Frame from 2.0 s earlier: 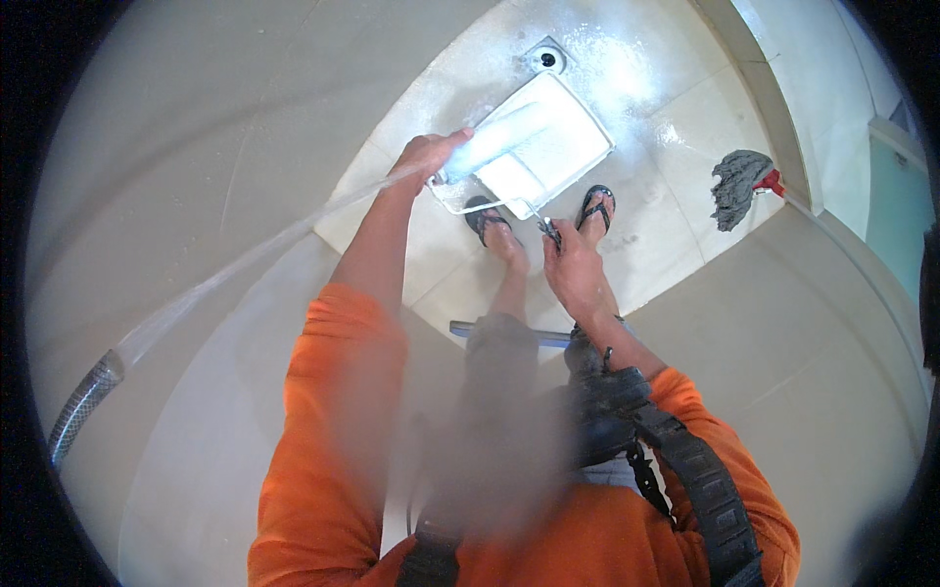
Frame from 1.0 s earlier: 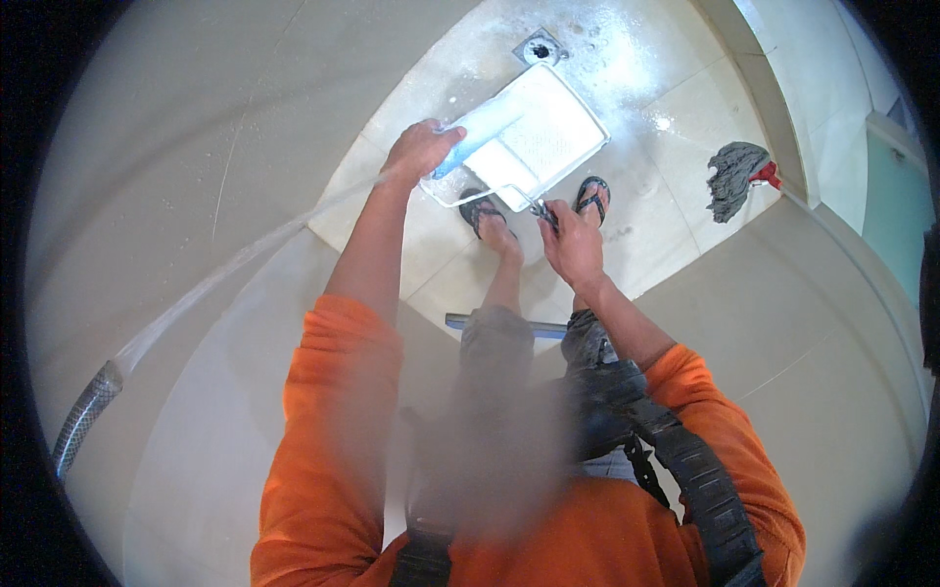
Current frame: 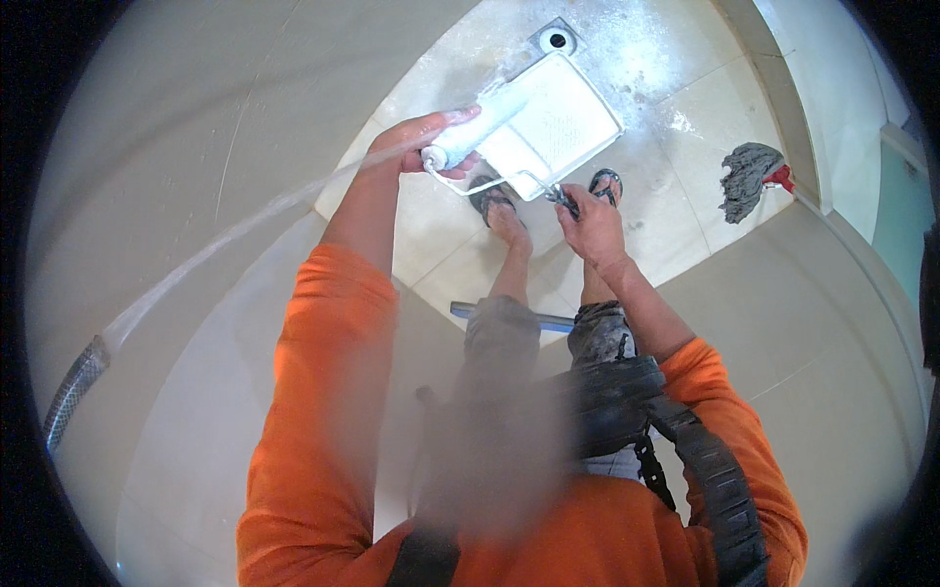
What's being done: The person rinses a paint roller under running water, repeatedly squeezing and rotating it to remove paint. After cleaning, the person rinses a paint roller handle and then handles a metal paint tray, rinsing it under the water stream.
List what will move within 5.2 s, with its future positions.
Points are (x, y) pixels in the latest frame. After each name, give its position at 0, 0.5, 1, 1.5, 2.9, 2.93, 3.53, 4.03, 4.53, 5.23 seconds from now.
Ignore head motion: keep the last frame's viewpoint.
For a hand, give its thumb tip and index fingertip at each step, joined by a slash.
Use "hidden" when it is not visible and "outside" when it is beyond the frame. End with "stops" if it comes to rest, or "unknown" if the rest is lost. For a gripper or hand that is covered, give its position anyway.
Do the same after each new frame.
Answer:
blue paint roller sleeve: (479, 128) (491, 129) (501, 132) (465, 111) (474, 131) (476, 131) (503, 78) (474, 112) (489, 112) (480, 110)
paint roller frame with handle: (502, 181) (484, 159) (573, 179) (587, 232) (561, 110) stops
left hand: (475, 117)/(471, 135) (499, 120)/(503, 132) (507, 110)/(514, 117) (477, 95)/(481, 102) (489, 140)/(494, 138) (493, 142)/(493, 139) (491, 118)/(479, 89) (456, 96)/(472, 98) (496, 150)/(482, 137) (486, 107)/(485, 119)
right hand: (559, 209)/(563, 190) (463, 174)/(485, 179) (500, 152)/(504, 168) (574, 252)/(587, 263) (482, 110)/(499, 110) (478, 108)/(499, 105) (488, 87)/(512, 53) (472, 136)/(477, 101) (468, 131)/(474, 140) (478, 139)/(479, 146)

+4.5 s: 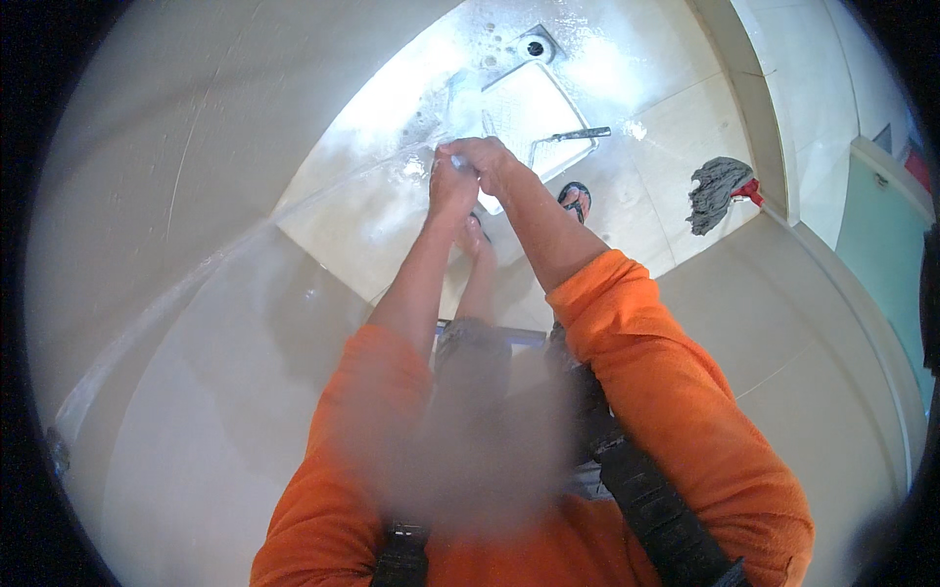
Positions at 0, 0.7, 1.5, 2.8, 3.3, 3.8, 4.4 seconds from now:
blue paint roller sleeve: (464, 123) (455, 120) (481, 152) (454, 129) (454, 134) (458, 123) (469, 160)
left hand: (470, 164)/(454, 149) (461, 117)/(457, 130) (471, 92)/(455, 101) (443, 145)/(438, 153) (441, 175)/(442, 167) (460, 124)/(461, 145) (477, 110)/(480, 115)
right hand: (442, 143)/(446, 152) (455, 154)/(453, 160) (487, 200)/(504, 181) (452, 129)/(435, 141) (443, 138)/(431, 146) (450, 147)/(445, 159) (460, 202)/(493, 189)

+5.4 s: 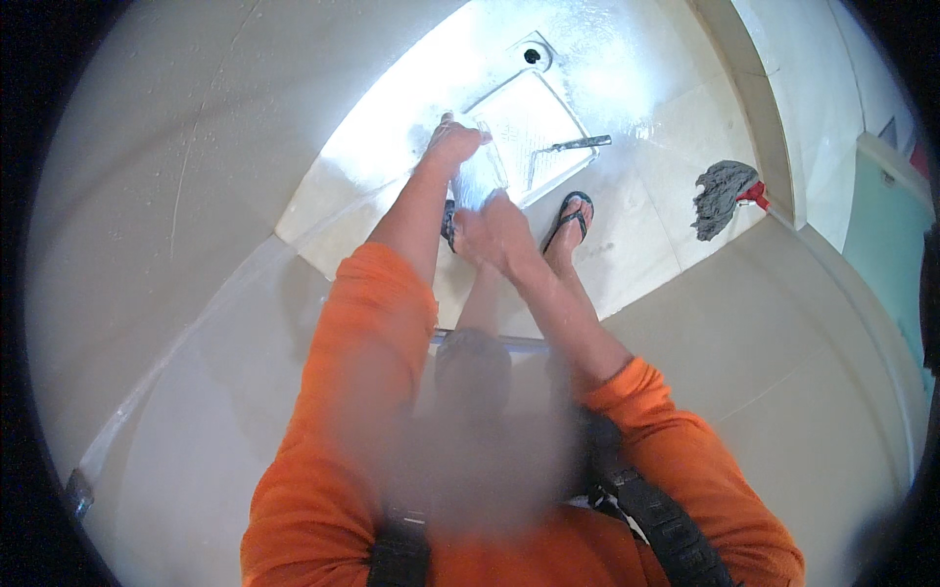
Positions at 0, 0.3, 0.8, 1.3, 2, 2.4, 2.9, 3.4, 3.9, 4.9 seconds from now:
blue paint roller sleeve: (476, 169) (477, 183) (462, 165) (468, 135) (475, 141) (449, 142) (449, 152) (463, 129) (453, 137) (435, 146)
left hand: (488, 141)/(452, 122) (487, 115)/(479, 124) (442, 106)/(457, 110) (491, 135)/(470, 139) (466, 109)/(481, 117) (443, 121)/(446, 140) (439, 131)/(444, 153) (488, 123)/(463, 107) (438, 136)/(450, 127) (427, 129)/(445, 121)
right hand: (462, 215)/(494, 207) (468, 237)/(487, 227) (460, 192)/(462, 205) (459, 184)/(493, 169) (487, 138)/(469, 154) (461, 126)/(436, 141) (451, 135)/(433, 149) (500, 148)/(517, 139) (446, 155)/(475, 118) (449, 144)/(462, 128)

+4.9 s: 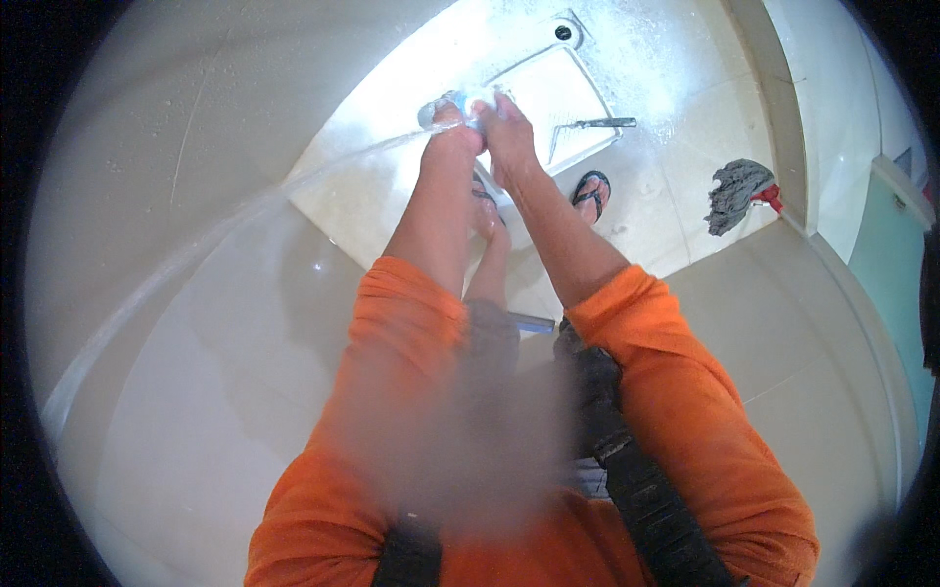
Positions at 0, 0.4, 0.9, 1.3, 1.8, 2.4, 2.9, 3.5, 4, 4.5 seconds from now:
blue paint roller sleeve: (460, 109) (466, 92) (469, 103) (467, 104) (472, 70) (482, 113) (467, 158) (461, 158) (485, 99) (458, 123)
left hand: (452, 92)/(471, 85) (453, 79)/(475, 74) (459, 84)/(481, 83) (455, 85)/(484, 85) (489, 80)/(484, 94) (469, 157)/(457, 160) (476, 193)/(454, 192) (448, 209)/(464, 213) (477, 150)/(461, 137) (497, 122)/(472, 130)
right hand: (478, 106)/(489, 93) (476, 96)/(484, 79) (486, 94)/(486, 90) (486, 88)/(493, 94) (470, 115)/(480, 135) (461, 133)/(458, 148) (460, 123)/(459, 123) (467, 85)/(457, 85) (451, 105)/(448, 113) (448, 144)/(451, 149)

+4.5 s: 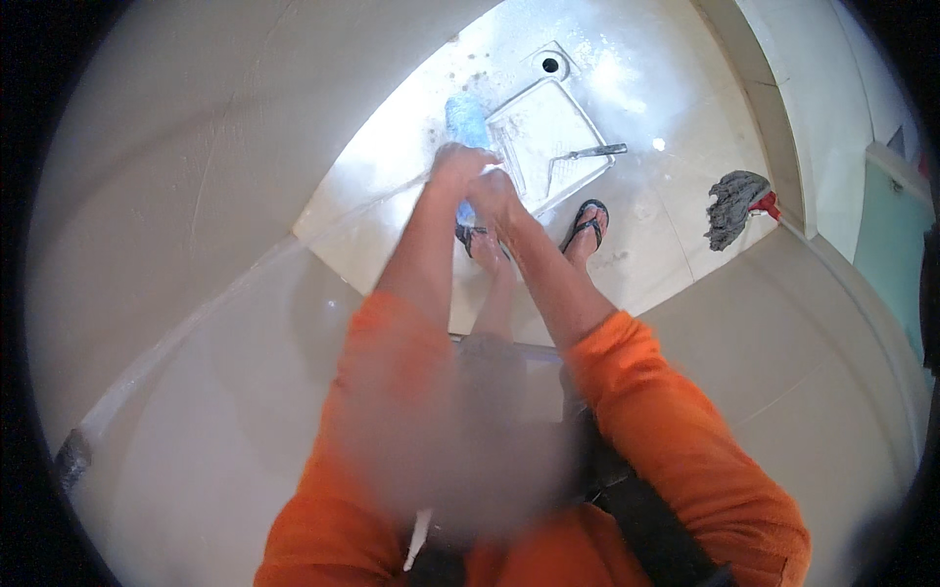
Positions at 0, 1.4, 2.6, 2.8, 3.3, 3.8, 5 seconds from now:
blue paint roller sleeve: (468, 154) (477, 120) (505, 194) (508, 194) (498, 160) (478, 164) (463, 159)
left hand: (504, 153)/(483, 161) (490, 122)/(466, 118) (509, 137)/(509, 144) (505, 121)/(508, 127) (503, 120)/(481, 109) (501, 148)/(495, 152) (464, 218)/(443, 201)
right hand: (459, 175)/(463, 179) (454, 149)/(470, 145) (500, 219)/(505, 198) (515, 219)/(497, 222) (502, 218)/(524, 219) (483, 199)/(489, 205) (432, 179)/(487, 155)

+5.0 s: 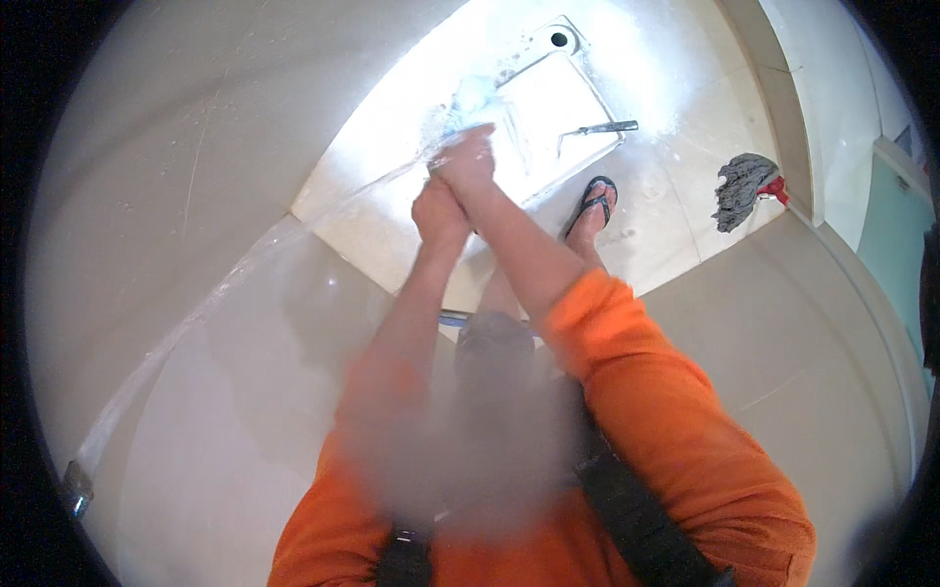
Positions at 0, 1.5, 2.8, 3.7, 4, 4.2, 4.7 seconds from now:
blue paint roller sleeve: (466, 132) (492, 154) (484, 133) (483, 117) (473, 136) (470, 161) (477, 172)
left hand: (468, 193)/(446, 176) (494, 190)/(480, 191) (479, 169)/(475, 171) (487, 163)/(467, 160) (479, 177)/(457, 165) (488, 199)/(483, 191) (487, 203)/(499, 200)
right hand: (434, 153)/(490, 128) (477, 124)/(513, 108) (470, 121)/(487, 109) (454, 143)/(470, 129) (447, 126)/(445, 129) (458, 115)/(457, 115) (478, 109)/(484, 106)

